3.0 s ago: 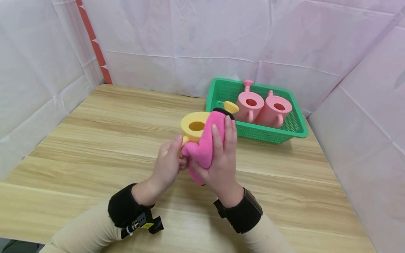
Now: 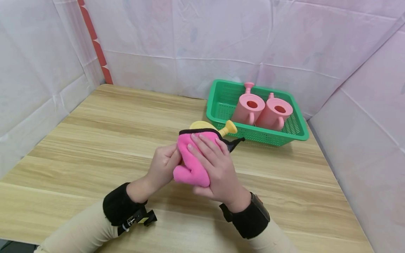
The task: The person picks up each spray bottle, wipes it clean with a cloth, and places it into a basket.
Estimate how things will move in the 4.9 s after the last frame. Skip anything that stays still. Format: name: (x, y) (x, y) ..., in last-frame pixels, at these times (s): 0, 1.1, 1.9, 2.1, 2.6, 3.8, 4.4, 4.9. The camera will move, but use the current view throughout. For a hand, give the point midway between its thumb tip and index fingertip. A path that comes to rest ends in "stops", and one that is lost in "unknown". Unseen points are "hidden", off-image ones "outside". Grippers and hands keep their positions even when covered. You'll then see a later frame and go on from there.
yellow watering can: hidden (183, 144) (182, 144) (181, 144) (182, 148) (184, 146) (185, 147) (201, 133)
pink cloth with black trim: hidden (201, 155) (202, 159) (202, 160) (200, 155) (202, 159) (200, 159) (189, 166)

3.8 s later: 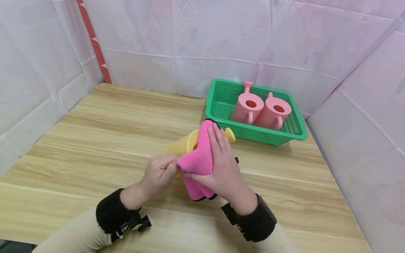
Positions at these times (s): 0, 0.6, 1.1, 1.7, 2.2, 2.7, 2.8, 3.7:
yellow watering can: (184, 145) (184, 146) (200, 132) (189, 145) (182, 145) (179, 145) (178, 144) (183, 143)
pink cloth with black trim: (201, 157) (199, 158) (189, 165) (205, 153) (193, 153) (193, 152) (195, 150) (204, 156)
left hand: (182, 169) (179, 166) (182, 163) (178, 158) (186, 158) (188, 163) (189, 163) (184, 165)
right hand: (203, 151) (197, 156) (189, 163) (205, 148) (194, 155) (193, 154) (195, 152) (206, 133)

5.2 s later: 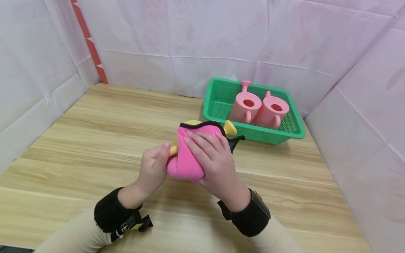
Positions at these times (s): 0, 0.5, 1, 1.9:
yellow watering can: hidden (184, 138) (183, 124) (186, 125)

